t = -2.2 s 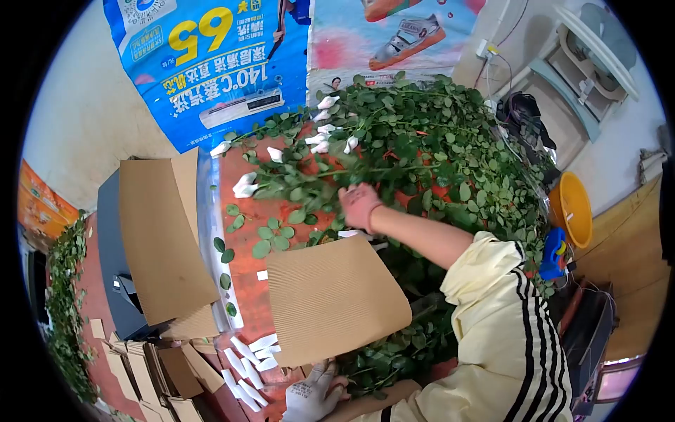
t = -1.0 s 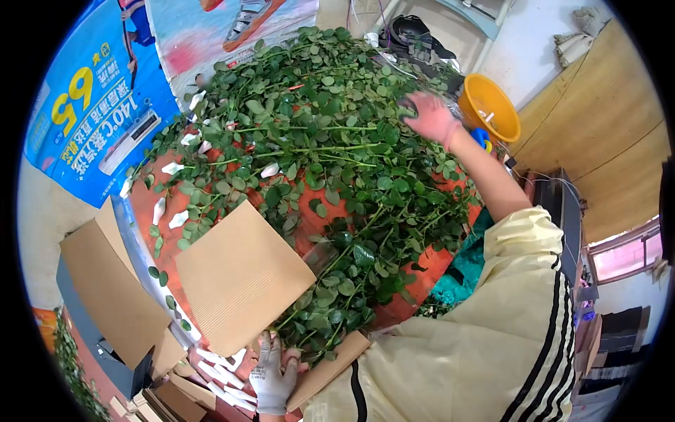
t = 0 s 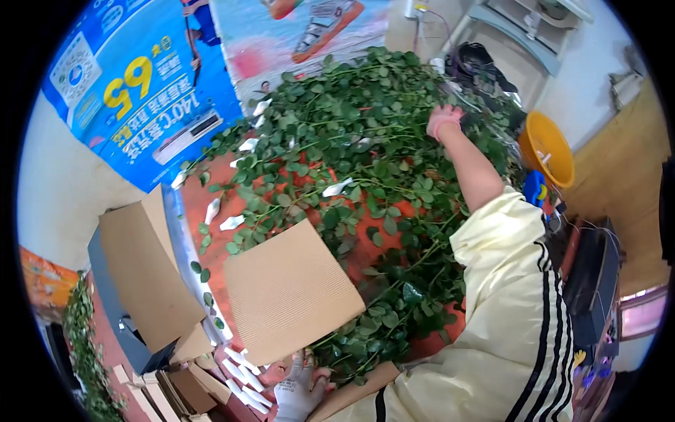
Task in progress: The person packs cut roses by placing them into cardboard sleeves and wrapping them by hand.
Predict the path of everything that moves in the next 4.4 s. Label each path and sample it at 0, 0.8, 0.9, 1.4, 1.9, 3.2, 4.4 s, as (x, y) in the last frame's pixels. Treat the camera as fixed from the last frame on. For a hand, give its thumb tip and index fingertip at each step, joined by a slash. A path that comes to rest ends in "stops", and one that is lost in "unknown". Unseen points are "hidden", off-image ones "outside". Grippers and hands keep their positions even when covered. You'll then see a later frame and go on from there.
pink long-stemmed rose: hidden hidden hidden (302, 153) outside (358, 361) (379, 386)
left hand: (323, 380)/(307, 353) (326, 379)/(309, 354) (326, 381)/(309, 356) (322, 377)/(307, 357) (325, 379)/(306, 352) (287, 412)/(279, 393) outside/(341, 408)
right hand: (433, 125)/(434, 109) (308, 127)/(307, 126) (327, 121)/(321, 113) (302, 166)/(303, 162) outside (395, 347)/(369, 334) (400, 370)/(380, 366)

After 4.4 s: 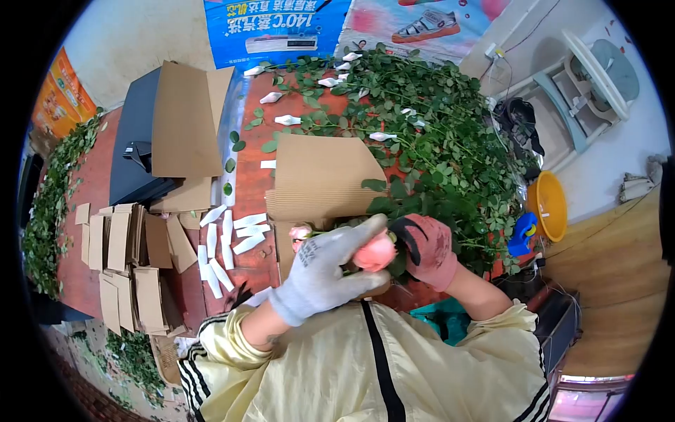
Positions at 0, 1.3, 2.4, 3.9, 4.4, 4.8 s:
corrugated cardboard sheet: (327, 176) (327, 176) (322, 177) (321, 247) (331, 247) (331, 247)
small cardboard divider: hidden hidden hidden (183, 224) (303, 249) (338, 252)
pink long-stemmed rose: (388, 251) (320, 229) (334, 238) hidden hidden hidden
left hand: (378, 276)/(374, 221) (312, 282)/(309, 249) (264, 232)/(266, 217) (174, 237)/(161, 218) (304, 281)/(301, 262) (320, 308)/(313, 295)
right hand: (404, 253)/(399, 228) (334, 236)/(321, 225) (369, 164)/(370, 148) (317, 284)/(301, 263) (323, 263)/(307, 242) (347, 244)/(343, 251)

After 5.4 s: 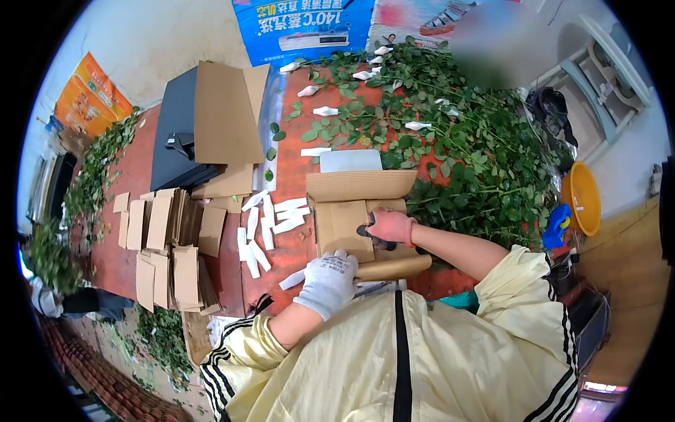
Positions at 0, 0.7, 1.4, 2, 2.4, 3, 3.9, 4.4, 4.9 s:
bunch of netted roses: hidden (389, 106) (354, 110) (518, 18) (466, 121) (464, 112) (454, 113) (488, 99) (437, 119)
left hand: (353, 278)/(348, 267) (353, 272)/(347, 269) (353, 268)/(352, 270) (346, 273)/(344, 268) (355, 260)/(368, 245) (369, 242)/(380, 232) (343, 263)/(350, 252) (357, 255)/(364, 244) (358, 261)/(363, 253)
right hand: (365, 230)/(375, 237) (436, 126)/(437, 121) (349, 121)/(347, 111) outside (469, 130)/(469, 123) (471, 116)/(469, 107) (465, 122)/(461, 109) (503, 103)/(502, 95) (436, 133)/(432, 119)

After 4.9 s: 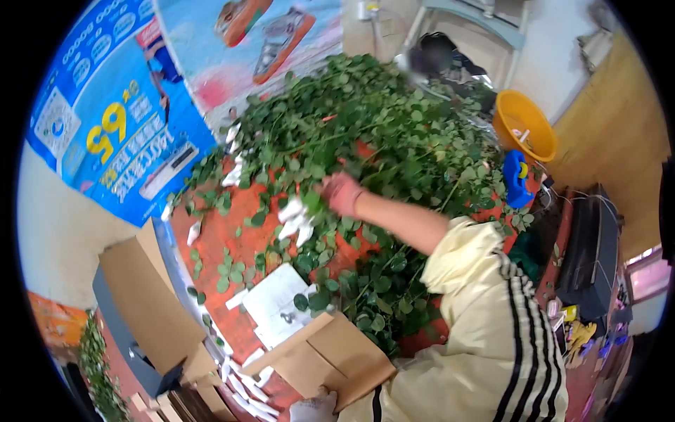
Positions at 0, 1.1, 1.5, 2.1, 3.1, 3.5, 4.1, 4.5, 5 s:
small cardboard divider: (309, 370) (309, 370) (309, 370) hidden (309, 378) (301, 380) (285, 409) stops
bunch of netted roses: (316, 203) (491, 37) (496, 72) (501, 88) (361, 67) (239, 163) (360, 366) (328, 353) (322, 385)
left hand: (331, 402)/(332, 390) (336, 410)/(331, 405) (429, 284)/(417, 257) (423, 234)/(410, 213) (358, 417)/(337, 404) (342, 407)/(335, 401) outside/(319, 412) outside (299, 407)/(274, 392)
right hand: (328, 207)/(316, 192) (487, 38)/(490, 41) (493, 88)/(490, 80) (491, 95)/(491, 94) (371, 59)/(353, 44) (241, 126)/(214, 118) (353, 357)/(335, 342) (342, 359)/(325, 342) (360, 379)/(336, 360)

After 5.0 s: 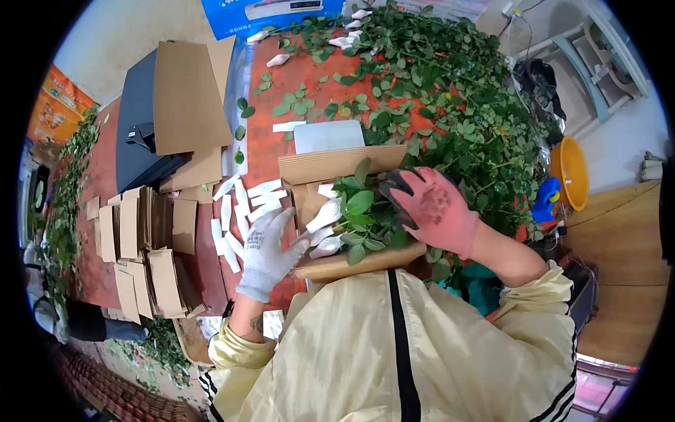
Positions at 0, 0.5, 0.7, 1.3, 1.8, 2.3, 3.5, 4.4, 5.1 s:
bunch of netted roses: (361, 216) (351, 211) (354, 212) (353, 206) (497, 150) (367, 202) stops
white mesh bud sleeve: hidden hidden hidden hidden hidden (342, 229) (335, 246) stops
left hand: (305, 242)/(291, 211) (324, 221)/(329, 192) (321, 216)/(328, 188) (322, 214)/(333, 188) (327, 230)/(329, 209) (311, 202)/(305, 190) (317, 216)/(326, 198) (315, 246)/(313, 240) (319, 245)/(313, 242)
right hand: (405, 226)/(397, 192) (381, 240)/(365, 222) (394, 238)/(380, 224) (368, 234)/(345, 220) (515, 150)/(508, 112) (382, 191)/(375, 185) (367, 241)/(358, 234) (367, 239)/(348, 224) (365, 241)/(350, 228)

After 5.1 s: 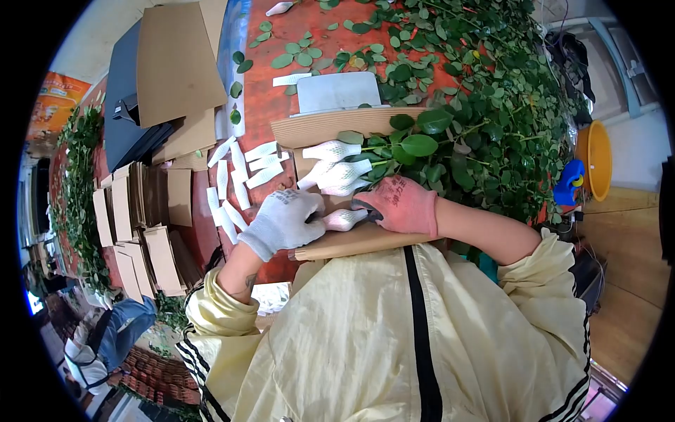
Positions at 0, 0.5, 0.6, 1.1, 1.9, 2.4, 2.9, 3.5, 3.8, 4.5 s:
bunch of netted roses: (380, 167) (381, 168) (379, 166) (377, 168) (375, 166) (347, 163) (378, 167) (371, 165) stops
white mesh bud sleeve: (342, 219) (248, 201) (242, 198) (213, 188) stops
white mesh bud sleeve: (342, 187) (342, 187) (342, 187) (342, 202) (346, 201) (320, 199) (329, 200) (335, 200) (335, 199) (234, 205)
left hand: (323, 223)/(316, 218) (229, 212)/(227, 206) (276, 228)/(273, 203) (351, 260)/(352, 231) (286, 209)/(289, 197) (296, 210)/(294, 204) (308, 206)/(305, 200) (319, 210)/(316, 213) (312, 206)/(311, 212) (349, 268)/(341, 227)
right hand: (376, 216)/(360, 200) (376, 213)/(355, 199) (378, 216)/(359, 203) (383, 215)/(373, 198) (379, 209)/(364, 189) (384, 209)/(371, 187) (373, 206)/(363, 187) (375, 209)/(360, 187) (373, 196)/(361, 185) (373, 198)/(356, 188)

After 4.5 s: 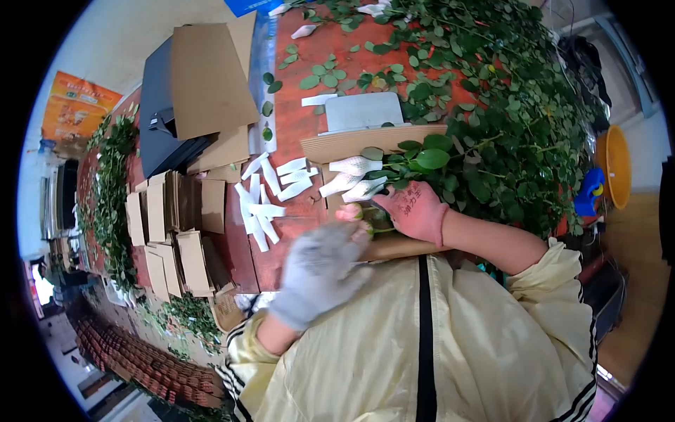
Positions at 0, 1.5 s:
bunch of netted roses: (392, 177) (382, 168)
left hand: (368, 271)/(362, 233) (385, 263)/(370, 235)
right hand: (393, 210)/(379, 201) (400, 205)/(388, 178)

